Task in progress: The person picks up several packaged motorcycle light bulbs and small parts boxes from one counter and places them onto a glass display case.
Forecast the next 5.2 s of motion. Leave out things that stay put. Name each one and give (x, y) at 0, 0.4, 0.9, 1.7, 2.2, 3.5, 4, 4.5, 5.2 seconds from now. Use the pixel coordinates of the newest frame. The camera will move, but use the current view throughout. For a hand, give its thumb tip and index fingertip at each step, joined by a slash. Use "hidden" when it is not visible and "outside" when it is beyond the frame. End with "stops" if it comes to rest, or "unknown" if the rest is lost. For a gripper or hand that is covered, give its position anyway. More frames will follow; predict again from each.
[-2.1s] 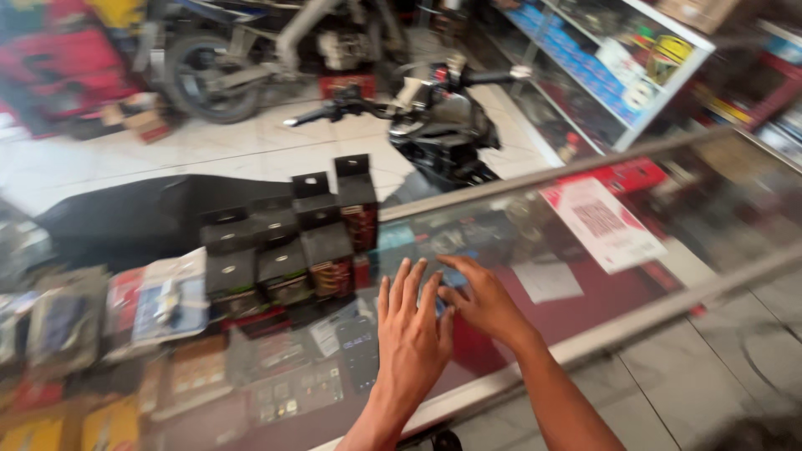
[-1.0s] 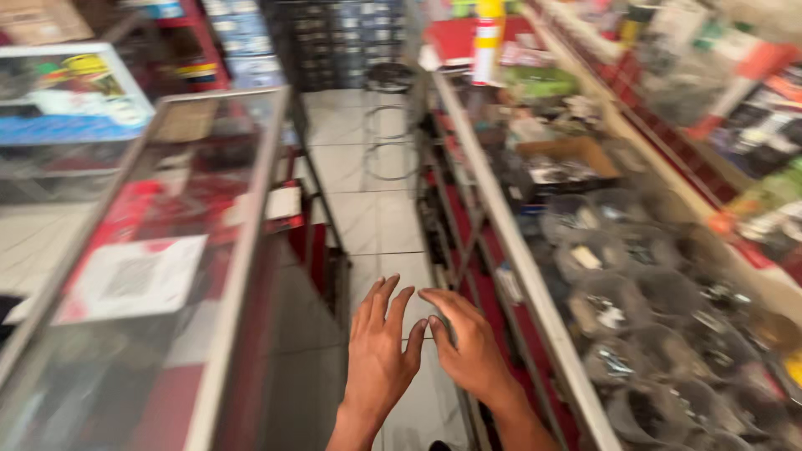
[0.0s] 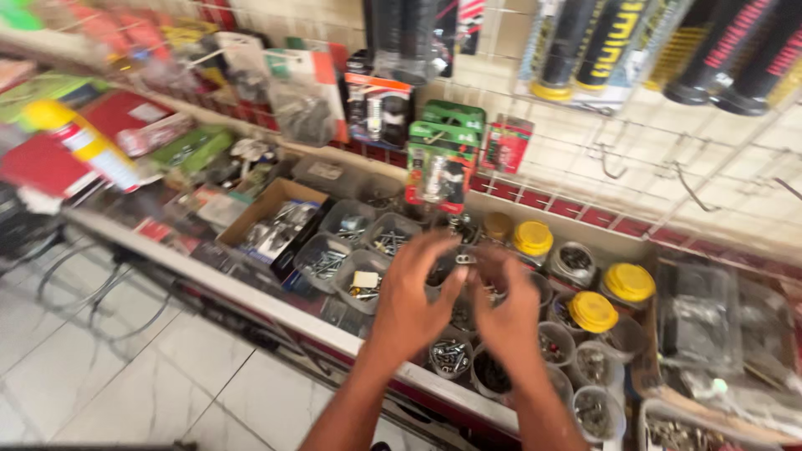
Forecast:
red carded light bulb pack: (506, 145) (506, 145) (509, 168) (501, 161) (498, 205) outside outside outside hidden
left hand: (464, 271)/(455, 237) (513, 112)/(512, 97) (525, 125)/(522, 107) (515, 118)/(515, 145) (491, 215)/(488, 200) outside outside outside outside
right hand: (474, 276)/(482, 248) (516, 169)/(543, 149) (519, 185)/(517, 191) (517, 167)/(506, 171) (514, 221)/(500, 221) outside outside outside outside

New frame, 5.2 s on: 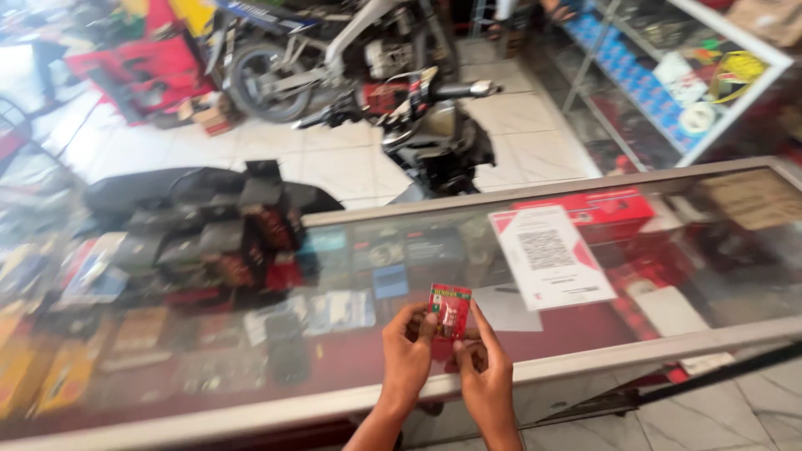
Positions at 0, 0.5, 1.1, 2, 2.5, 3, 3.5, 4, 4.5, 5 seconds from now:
red carded light bulb pack: (449, 312) (362, 294) (322, 240) (318, 233) (319, 232) (316, 229) (286, 225) (286, 225) hidden hidden
left hand: (434, 315)/(436, 308) (357, 300)/(351, 288) (335, 266)/(320, 239) (327, 267)/(321, 248) (328, 270)/(323, 248) (326, 271)/(319, 241) (334, 290)/(332, 258) outside/(449, 422) outside unknown
right hand: (454, 345)/(471, 300) (374, 327)/(382, 274) (339, 257)/(342, 221) (329, 248)/(339, 231) (326, 245)/(340, 231) (328, 245)/(344, 230) (357, 267)/(363, 251) outside outside unknown

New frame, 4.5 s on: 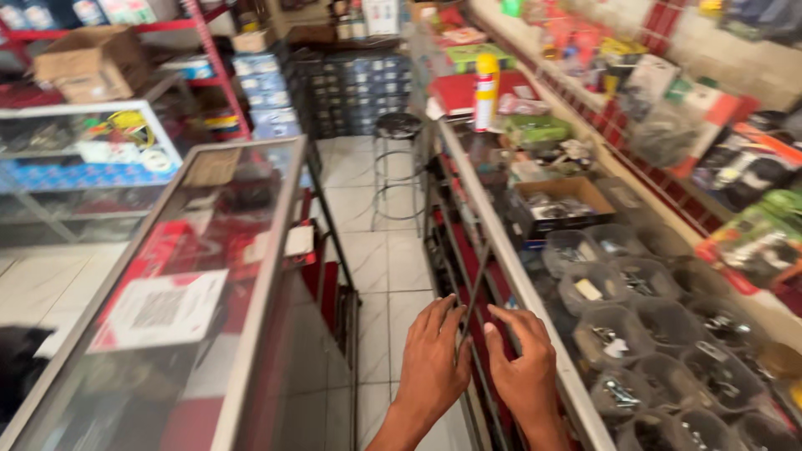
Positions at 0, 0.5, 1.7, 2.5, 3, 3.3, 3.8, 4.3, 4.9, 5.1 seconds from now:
grey-white carded light bulb pack: hidden outside outside outside outside outside outside (743, 289) (556, 310) (472, 322)
left hand: (465, 344)/(460, 308) (583, 310)/(584, 277) outside outside outside outside (801, 242)/(783, 256) (708, 289)/(694, 306) (535, 317)/(528, 332) (457, 335)/(452, 347)
right hand: (489, 326)/(493, 307) (594, 306)/(602, 293) outside outside outside outside outside (738, 322)/(719, 316) (572, 337)/(562, 335) (495, 344)/(487, 343)

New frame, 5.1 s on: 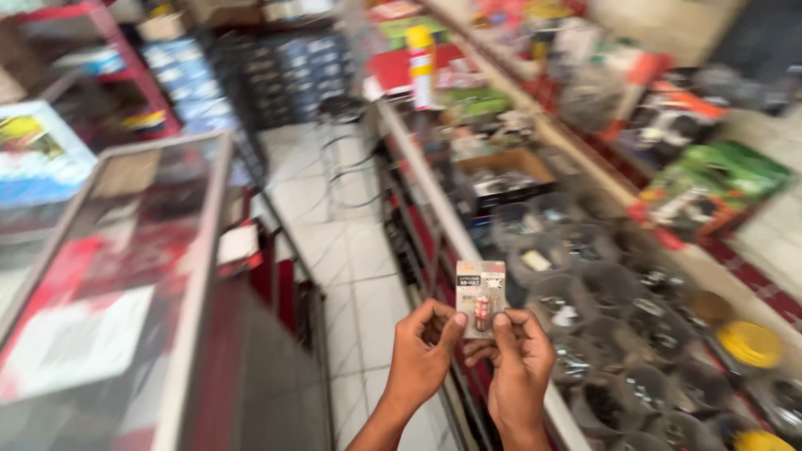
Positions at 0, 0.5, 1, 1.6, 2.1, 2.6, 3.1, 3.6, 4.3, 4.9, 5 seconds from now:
grey-white carded light bulb pack: (480, 299) (235, 438) outside outside outside outside outside outside outside outside outside
left hand: (462, 315)/(458, 328) (264, 431)/(269, 441) outside outside outside outside outside outside outside outside outside
right hand: (501, 319)/(493, 319) (297, 428)/(291, 423) outside outside outside outside outside outside outside outside outside

